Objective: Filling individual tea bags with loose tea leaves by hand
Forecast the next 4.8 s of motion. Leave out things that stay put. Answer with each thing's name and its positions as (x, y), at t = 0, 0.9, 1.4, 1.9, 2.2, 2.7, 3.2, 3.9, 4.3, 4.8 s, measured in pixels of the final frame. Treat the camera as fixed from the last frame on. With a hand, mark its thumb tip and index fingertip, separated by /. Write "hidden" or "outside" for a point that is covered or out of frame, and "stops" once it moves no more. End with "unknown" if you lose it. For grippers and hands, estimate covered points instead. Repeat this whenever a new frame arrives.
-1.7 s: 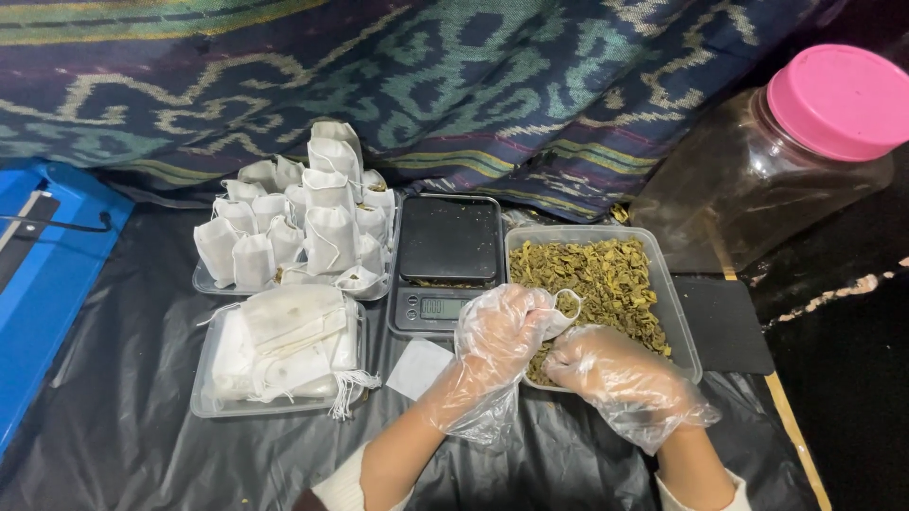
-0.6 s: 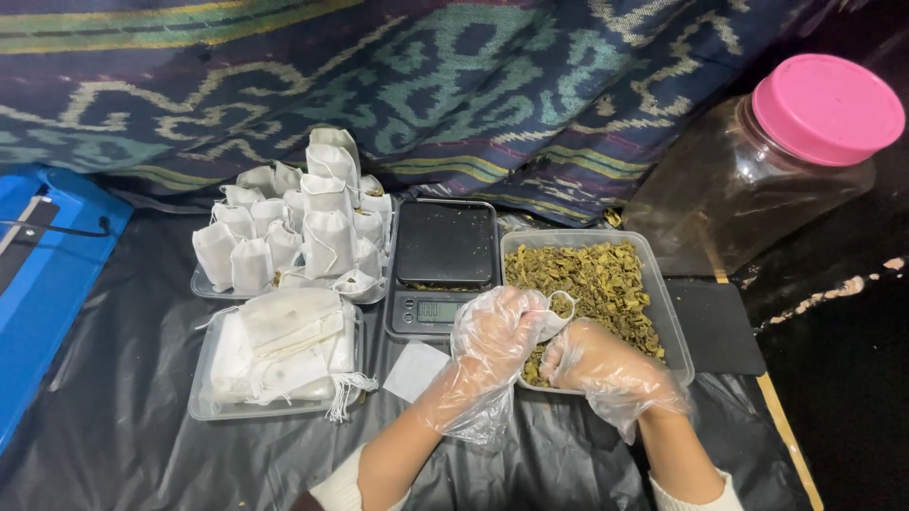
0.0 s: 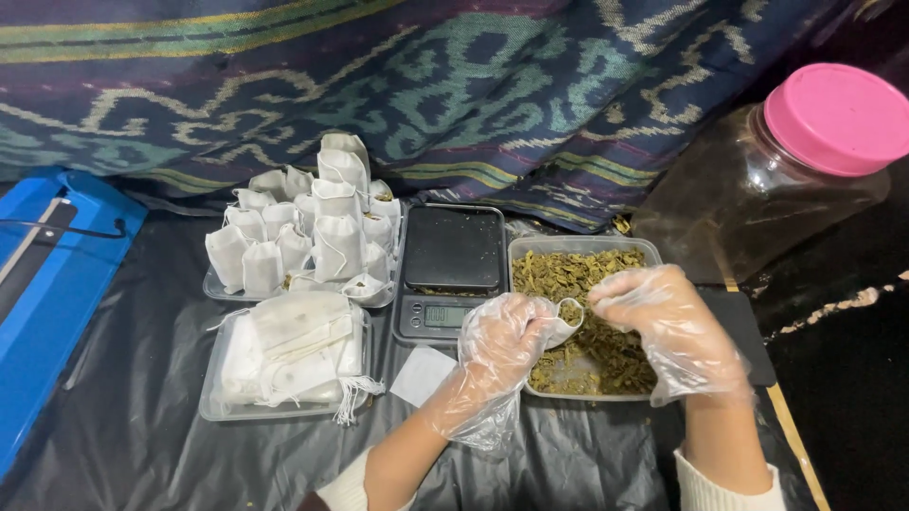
white drawstring tea bag: (562, 322) (558, 329) (561, 326) (563, 324) (562, 327) (559, 334) (556, 339) (554, 342) stops
left hand: (545, 322)/(549, 322) (544, 322)/(548, 322) (546, 323)/(550, 324) (545, 321)/(551, 321) (545, 321)/(550, 323) (547, 327)/(546, 316) (554, 315)/(548, 311) (520, 329)/(530, 322) (536, 312)/(543, 319) (524, 323)/(517, 348)
right hand: (602, 312)/(587, 301) (590, 307)/(572, 292) (575, 307)/(568, 291) (582, 302)/(581, 290) (559, 303)/(556, 299) (542, 329)/(532, 318) (543, 312)/(529, 308) (535, 314)/(518, 309) (541, 320)/(527, 322) (543, 331)/(537, 350)

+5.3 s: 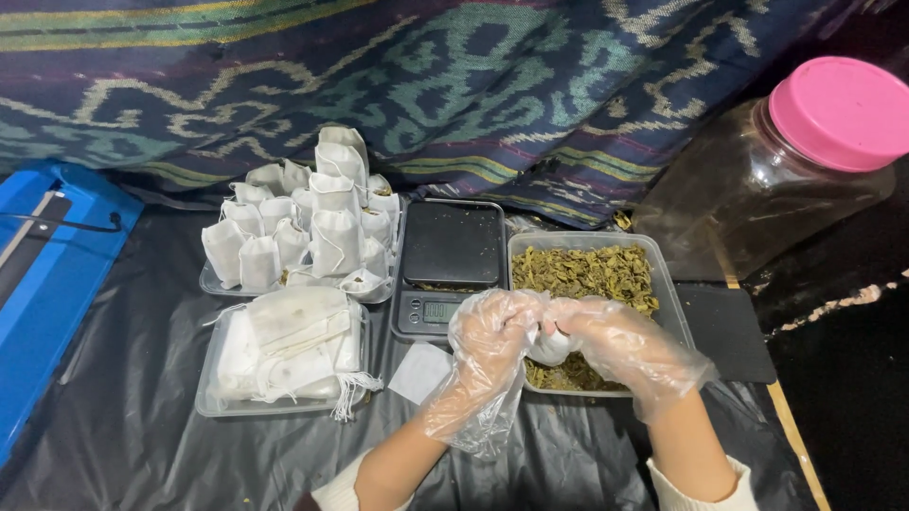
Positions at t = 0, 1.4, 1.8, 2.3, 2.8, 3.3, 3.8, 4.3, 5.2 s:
white drawstring tea bag: (550, 343) (548, 346) (546, 348) (548, 346) (558, 321) (569, 307) (564, 316) (457, 231) (464, 242)
left hand: (531, 314)/(532, 310) (529, 319)/(543, 330) (527, 313)/(542, 327) (515, 303)/(533, 304) (520, 298)/(536, 291) (540, 312)/(546, 295) (540, 307)/(537, 307) (449, 257)/(449, 261) (415, 245)/(412, 246)
right hand: (544, 323)/(531, 319) (545, 337)/(506, 321) (545, 334)/(551, 353) (545, 341)/(544, 343) (550, 349)/(532, 312) (560, 334)/(545, 283) (568, 343)/(548, 292) (548, 339)/(542, 267) (545, 335)/(532, 278)

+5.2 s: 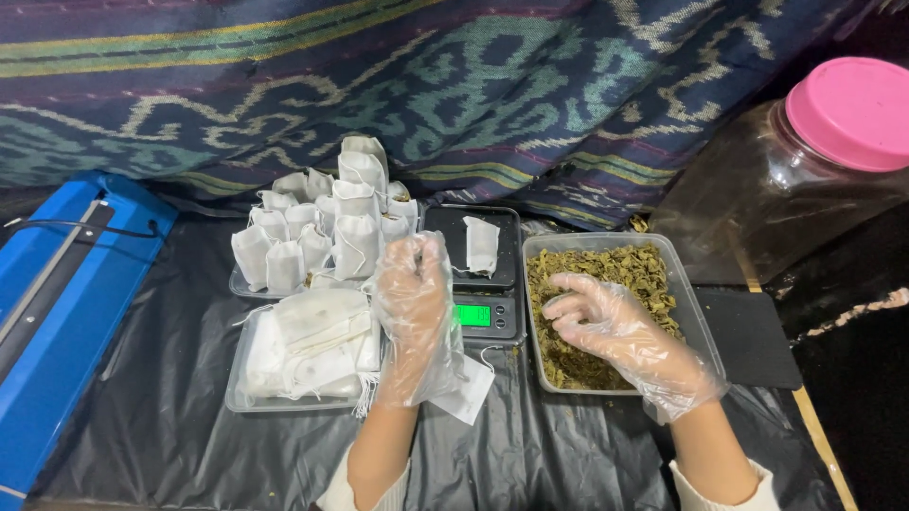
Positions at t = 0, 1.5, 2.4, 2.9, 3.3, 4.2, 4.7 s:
white drawstring tea bag: (481, 244) (481, 244) (507, 267) (571, 305) (572, 313) stops
left hand: (434, 248)/(431, 248) (440, 246)/(434, 234) (504, 272)/(504, 278) (556, 310)/(556, 302) (549, 304)/(547, 290) (578, 333)/(580, 299) (572, 334)/(569, 307)
right hand: (561, 336)/(548, 281) (562, 339)/(542, 297) (558, 314)/(560, 276) (583, 309)/(590, 304) (586, 309)/(594, 310) (570, 324)/(583, 309) (585, 301)/(587, 318)

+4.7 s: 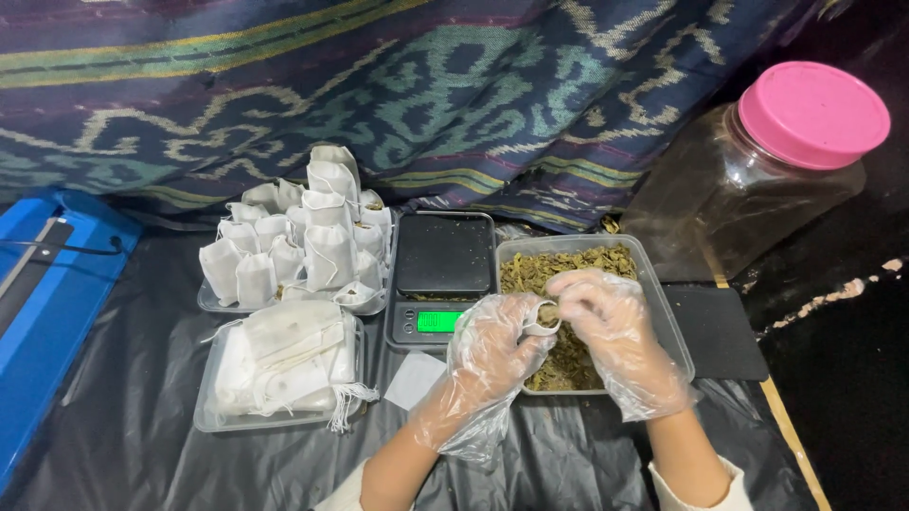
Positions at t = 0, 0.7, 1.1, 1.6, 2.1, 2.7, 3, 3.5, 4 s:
right hand: (557, 302)/(559, 319) (549, 320)/(560, 316) (549, 321)/(558, 324) (572, 315)/(565, 317) (550, 320)/(553, 322) (549, 319)/(552, 322) (568, 305)/(565, 310) (573, 314)/(550, 298) (556, 321)/(555, 310)

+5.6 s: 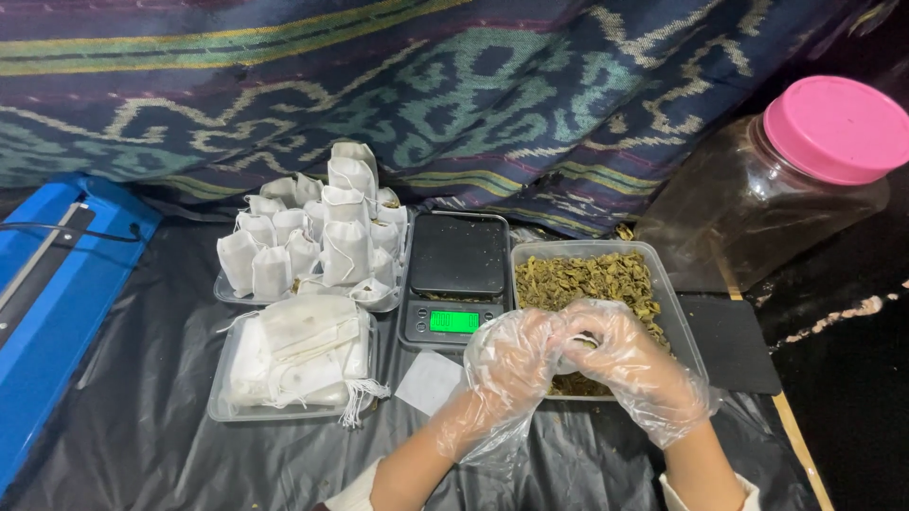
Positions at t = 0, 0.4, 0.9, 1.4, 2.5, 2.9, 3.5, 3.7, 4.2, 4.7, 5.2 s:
white drawstring tea bag: (574, 345) (571, 341) (575, 318) (574, 316) (464, 253) stops
left hand: (556, 336)/(547, 337) (550, 318)/(548, 329) (544, 316)/(542, 311) (539, 314)/(545, 317) (433, 272)/(445, 259) (416, 277)/(433, 259) (423, 276)/(438, 273) (446, 289)/(451, 301) (456, 283)/(463, 299) (468, 301)/(487, 284) (472, 304)/(497, 292)
right hand: (552, 346)/(550, 353) (550, 363)/(547, 337) (555, 333)/(563, 302) (559, 334)/(563, 298) (553, 331)/(552, 308) (551, 331)/(549, 310) (553, 333)/(550, 313) (553, 334)/(549, 313) (553, 334)/(552, 315) (549, 335)/(549, 320) (549, 333)/(549, 325)

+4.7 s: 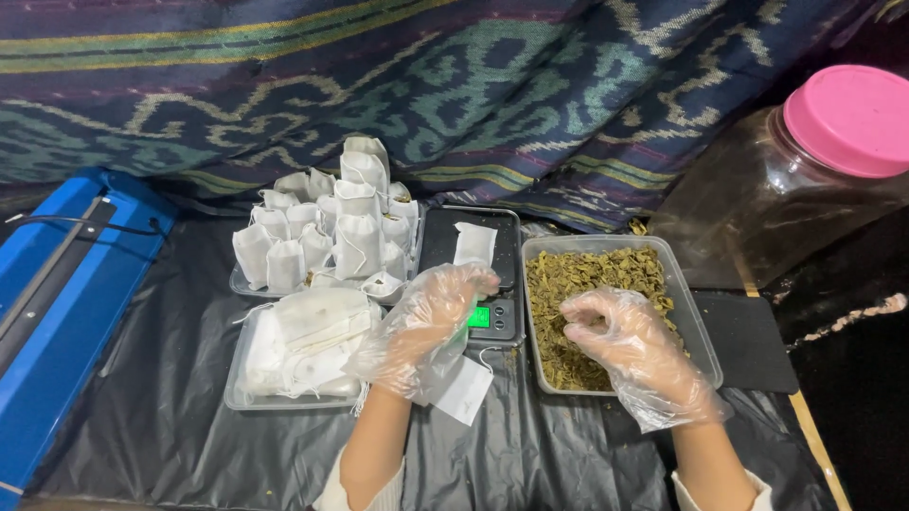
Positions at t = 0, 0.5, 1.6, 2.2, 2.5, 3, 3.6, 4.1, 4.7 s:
white drawstring tea bag: (474, 246) (474, 246) (474, 246) (523, 271) (569, 312) (573, 316) (576, 327) (567, 320) (564, 330)
left hand: (477, 296)/(496, 279) (481, 300)/(506, 287) (466, 269)/(445, 275) (509, 272)/(507, 276) (549, 315)/(547, 310) (564, 320)/(551, 290) (561, 314)/(557, 317) (580, 341)/(566, 294) (561, 338)/(568, 309)
right hand: (558, 331)/(559, 316) (558, 329)/(558, 321) (559, 328)/(557, 323) (575, 311)/(577, 292) (576, 319)/(587, 299) (589, 315)/(596, 315) (598, 307)/(600, 310) (593, 313)/(593, 311) (568, 332)/(571, 319)

